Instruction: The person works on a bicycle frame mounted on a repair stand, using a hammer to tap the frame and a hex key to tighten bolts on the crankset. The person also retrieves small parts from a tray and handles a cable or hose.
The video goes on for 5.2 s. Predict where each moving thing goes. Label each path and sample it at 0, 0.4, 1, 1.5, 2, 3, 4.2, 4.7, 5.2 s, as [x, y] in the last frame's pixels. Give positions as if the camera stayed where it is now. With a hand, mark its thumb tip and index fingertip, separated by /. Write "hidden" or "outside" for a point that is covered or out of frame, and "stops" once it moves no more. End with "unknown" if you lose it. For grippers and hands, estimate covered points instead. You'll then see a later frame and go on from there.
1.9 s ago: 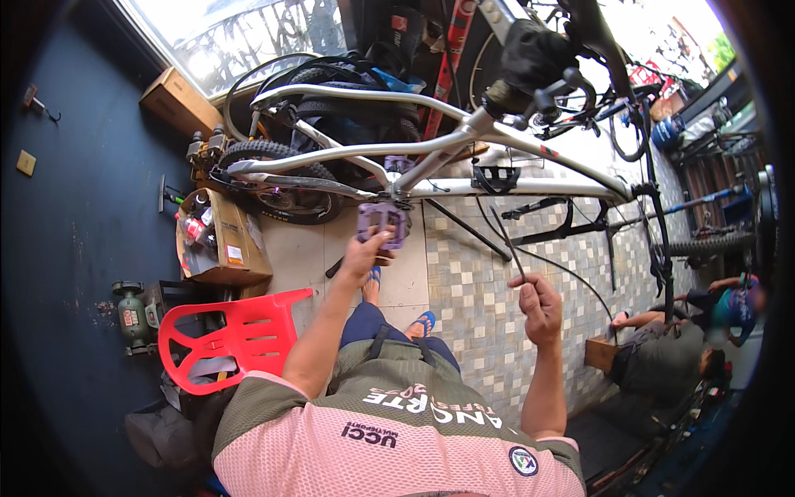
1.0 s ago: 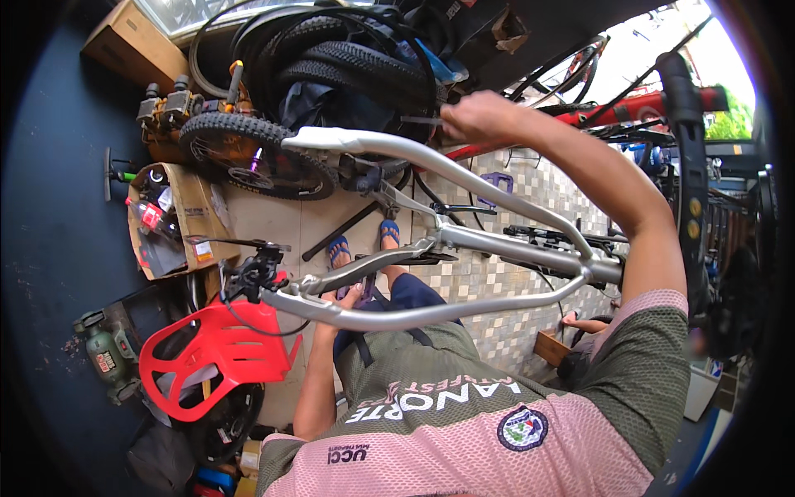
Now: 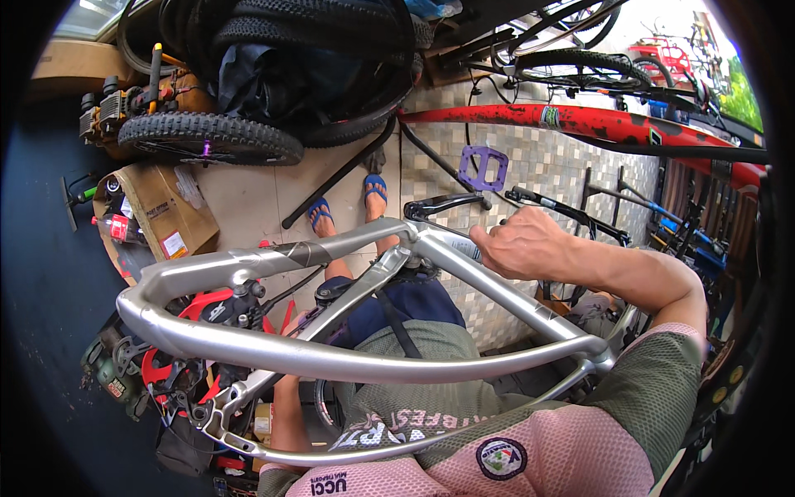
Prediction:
long L-shaped hex key: [455, 231] [447, 231] [458, 222] [420, 214] [361, 194] [382, 208] [457, 239] [454, 223] [456, 229]
black crankset with purple pedals: [416, 255] [414, 256] [417, 256] [414, 262] [410, 257] [406, 259] [417, 271] [415, 263] [415, 264]
left hand: [319, 325]/[321, 317] [324, 340]/[321, 330] [434, 223]/[451, 205] [411, 205]/[419, 201] [385, 211]/[388, 207] [352, 228]/[350, 223] [347, 313]/[334, 313] [342, 314]/[346, 302] [337, 301]/[327, 300]
right hand: [489, 248]/[493, 237] [482, 251]/[485, 239] [470, 222]/[460, 215] [412, 197]/[408, 195] [328, 196]/[329, 176] [357, 209]/[357, 195] [471, 258]/[462, 245] [477, 228]/[466, 234] [499, 243]/[501, 234]

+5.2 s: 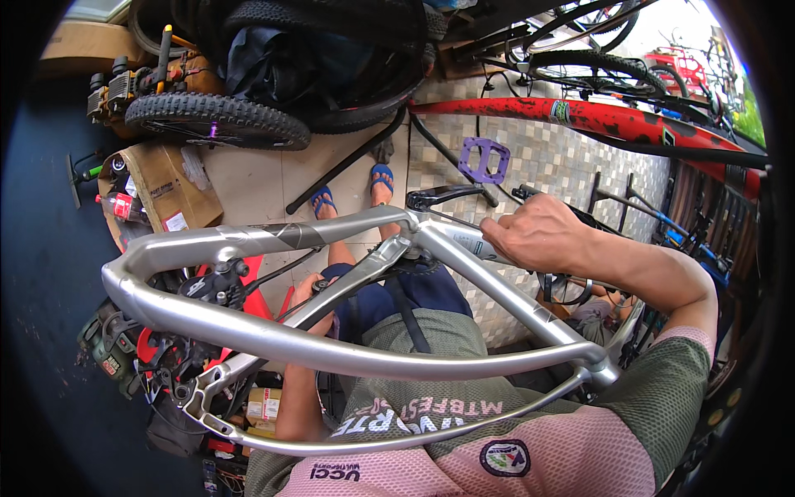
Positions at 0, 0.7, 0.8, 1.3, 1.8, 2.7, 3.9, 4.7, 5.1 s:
long L-shaped hex key: [460, 221] [454, 222] [452, 221] [453, 221] [453, 221] [462, 228] [327, 154] [363, 181] [364, 181]
left hand: [335, 288]/[324, 286] [332, 288]/[321, 285] [333, 288]/[323, 288] [329, 290]/[321, 288] [329, 294]/[322, 287] [338, 288]/[326, 294] [361, 135]/[365, 131] [377, 183]/[382, 181] [372, 182]/[379, 182]
right hand: [503, 239]/[505, 229] [492, 240]/[483, 215] [494, 234]/[482, 210] [492, 234]/[482, 209] [489, 238]/[484, 225] [475, 247]/[462, 243] [289, 148]/[301, 135] [310, 174]/[323, 174] [311, 169]/[321, 173]

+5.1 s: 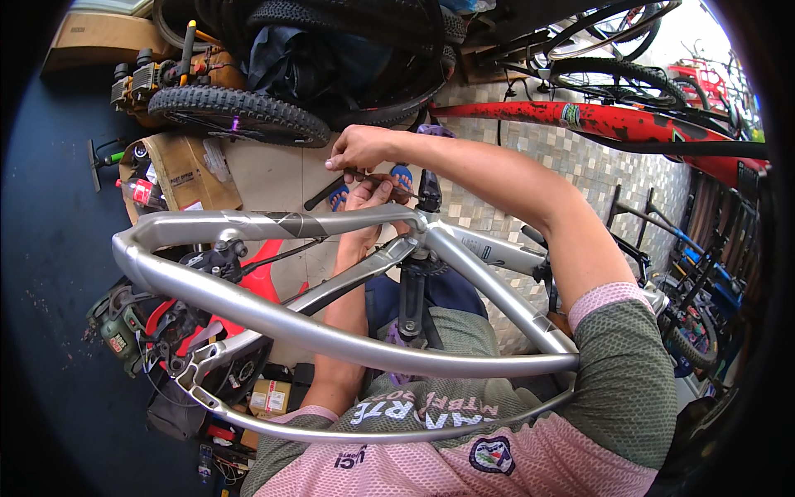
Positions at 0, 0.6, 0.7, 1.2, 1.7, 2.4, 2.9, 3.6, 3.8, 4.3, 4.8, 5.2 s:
long L-shaped hex key: [376, 180] [365, 178] [365, 179] [371, 175] [369, 174] [374, 177] [376, 176] [372, 170] [377, 171] [366, 163] [397, 174] [391, 175]
left hand: [385, 182]/[392, 181] [386, 184]/[393, 182] [387, 183]/[395, 182] [388, 179]/[399, 179] [390, 179]/[400, 180] [394, 181]/[401, 179] [394, 180]/[404, 182] [401, 177]/[408, 182] stops
right hand: [325, 166]/[336, 170] [320, 168]/[323, 167] [324, 172]/[319, 166] [318, 163]/[325, 155] [324, 170]/[334, 137] [334, 160]/[336, 158] [331, 173]/[347, 174] [314, 151]/[334, 172] [307, 141]/[340, 159] [326, 152]/[337, 168] [326, 162]/[334, 176] [325, 156]/[335, 157]

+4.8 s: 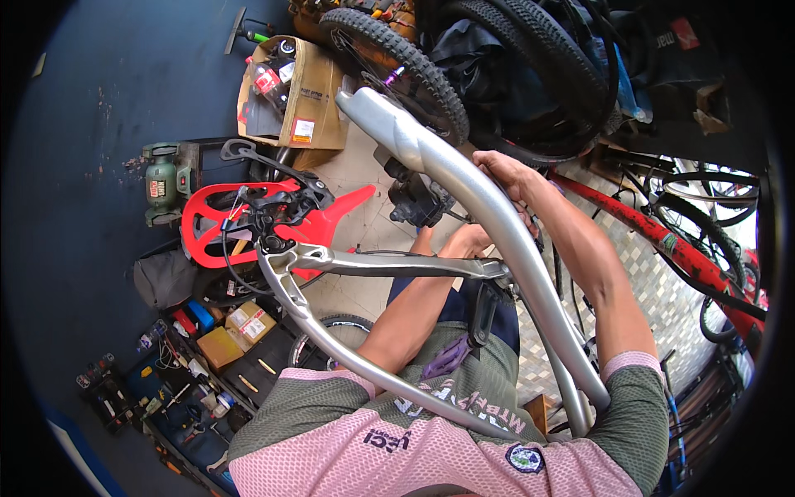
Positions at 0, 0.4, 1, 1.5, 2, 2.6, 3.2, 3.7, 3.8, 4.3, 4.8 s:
long L-shaped hex key: [519, 209] [513, 207] [504, 205] [497, 203] [478, 188] [525, 206] [519, 205] [520, 204] [521, 203] [530, 190] [527, 192]
left hand: [525, 217]/[529, 224] [521, 218]/[525, 223] [522, 214]/[528, 217] [514, 216]/[520, 216] [508, 215]/[511, 207] [520, 215]/[522, 222] [515, 210]/[513, 219] [515, 211]/[513, 221] [515, 211]/[514, 222] stops
right hand: [468, 163]/[467, 178] [471, 158]/[478, 164] [473, 157]/[478, 165] [472, 149]/[478, 171] [490, 195]/[494, 191] [535, 203]/[532, 202] [527, 202]/[524, 200] [518, 192]/[525, 198] [517, 188]/[528, 196] [540, 154]/[546, 153] [560, 132]/[554, 146]

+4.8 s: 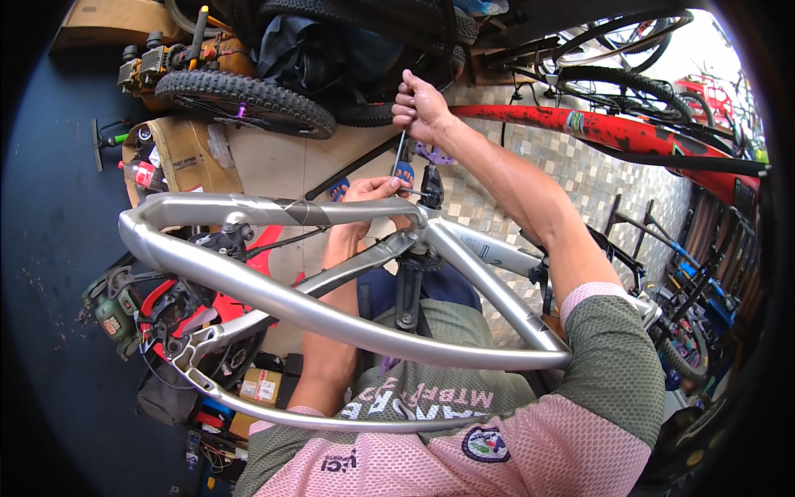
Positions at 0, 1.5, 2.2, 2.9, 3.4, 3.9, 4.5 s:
long L-shaped hex key: [400, 149] hidden hidden [505, 120] [477, 137] [455, 148] [463, 141]
left hand: [398, 181]/[407, 186] [390, 187]/[398, 184] [380, 162]/[386, 162] [370, 325]/[394, 305] [343, 293]/[335, 278] [346, 295]/[340, 276] [351, 300]/[350, 279]
right hand: [404, 72]/[404, 89] [381, 189]/[385, 220] [379, 163]/[381, 149] [461, 204]/[468, 196] [466, 217]/[473, 213] [465, 218]/[474, 213] [461, 222]/[462, 208]

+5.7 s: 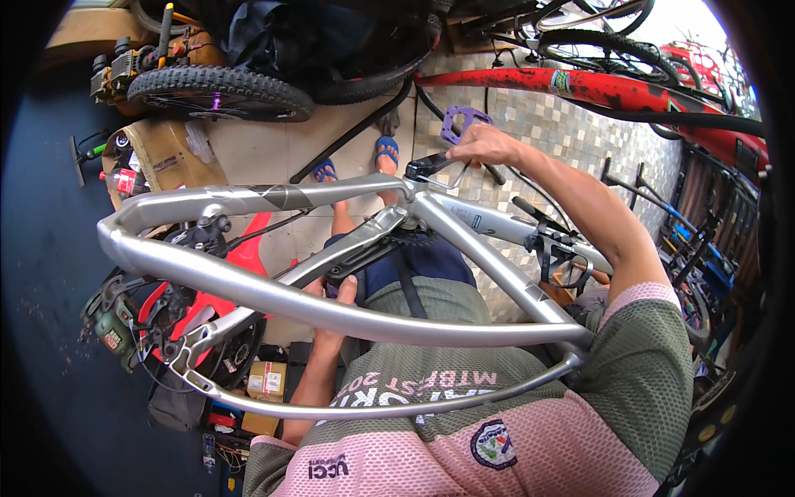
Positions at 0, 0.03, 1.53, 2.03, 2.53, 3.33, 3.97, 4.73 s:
long L-shaped hex key: [461, 173] [461, 171] [441, 179] [388, 136] [386, 147] [385, 150] [382, 146] [385, 142]
left hand: [350, 280]/[341, 265] [350, 280]/[341, 264] [356, 277]/[342, 264] [407, 314]/[390, 293] [414, 310]/[393, 299] [402, 307]/[384, 291] [418, 303]/[400, 299] [436, 307]/[414, 303]
right hand: [448, 153]/[470, 168] [448, 154]/[471, 168] [447, 182]/[457, 192] [381, 125]/[386, 122] [376, 152]/[386, 154] [369, 154]/[387, 149] [379, 139]/[405, 121] [382, 150]/[407, 115]

